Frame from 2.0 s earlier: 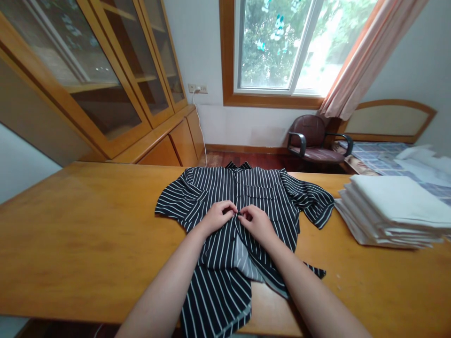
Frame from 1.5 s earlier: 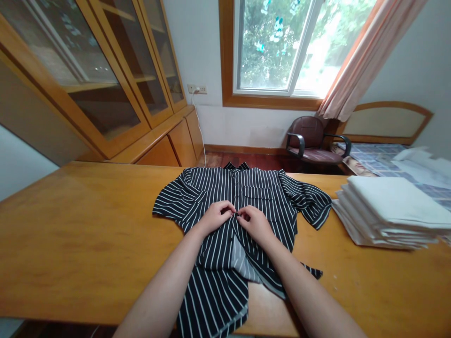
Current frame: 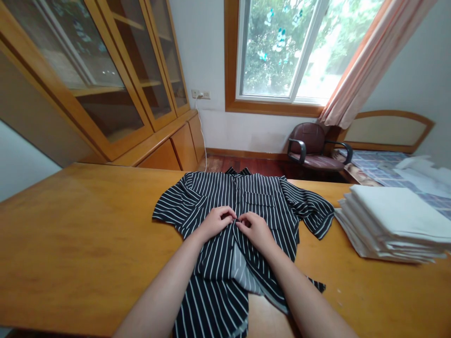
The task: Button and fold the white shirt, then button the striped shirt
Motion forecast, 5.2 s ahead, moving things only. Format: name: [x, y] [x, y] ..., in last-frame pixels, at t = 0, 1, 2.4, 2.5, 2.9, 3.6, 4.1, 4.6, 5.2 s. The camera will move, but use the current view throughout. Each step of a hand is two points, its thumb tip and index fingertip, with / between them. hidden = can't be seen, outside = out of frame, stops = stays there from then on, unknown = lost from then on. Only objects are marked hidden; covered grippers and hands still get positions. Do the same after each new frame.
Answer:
black and white striped shirt: [237, 230] [236, 230] [236, 230] [235, 231] [236, 231] [237, 228] [237, 214] stops
left hand: [232, 218]/[236, 220] [232, 217]/[237, 219] [233, 217]/[237, 218] [232, 216]/[237, 214] [225, 211]/[230, 206] [223, 233]/[225, 217] [224, 222]/[226, 208] [221, 222]/[225, 211] [234, 218]/[234, 222]
right hand: [238, 224]/[238, 223] [239, 223]/[238, 223] [239, 222]/[238, 222] [240, 222]/[238, 222] [254, 227]/[249, 221] [268, 231]/[261, 220] [266, 221]/[260, 213] [238, 242]/[241, 237] [244, 234]/[244, 237]

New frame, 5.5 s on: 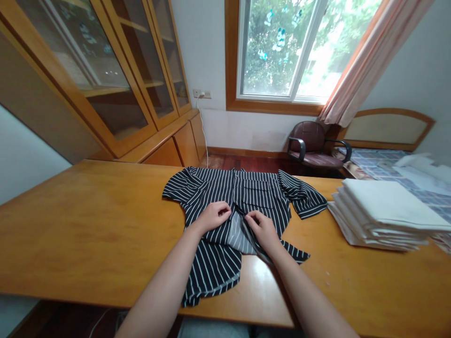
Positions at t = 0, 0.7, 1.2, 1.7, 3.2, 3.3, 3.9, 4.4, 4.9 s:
left hand: [230, 212]/[230, 216] [232, 223]/[233, 223] [227, 222]/[231, 224] [230, 220]/[232, 222] [239, 218]/[239, 219] [239, 218]/[239, 219] [240, 218]/[239, 219] [240, 218]/[239, 219] [239, 217]/[243, 214]
right hand: [247, 216]/[245, 219] [250, 216]/[246, 209] [238, 225]/[241, 222] [244, 221]/[240, 221] [246, 216]/[242, 215] [246, 216]/[242, 215] [246, 216]/[242, 216] [245, 217]/[241, 218] [245, 217]/[239, 220]

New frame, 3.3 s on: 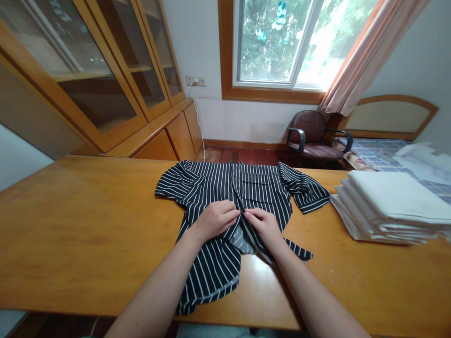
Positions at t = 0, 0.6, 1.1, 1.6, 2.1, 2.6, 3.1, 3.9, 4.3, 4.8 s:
left hand: [237, 216]/[237, 217] [238, 216]/[238, 217] [238, 216]/[238, 217] [238, 215]/[242, 211] [237, 215]/[240, 215] [236, 216]/[239, 216] [237, 216]/[238, 217] [237, 214]/[243, 208] [237, 215]/[244, 208] [237, 214]/[238, 213]

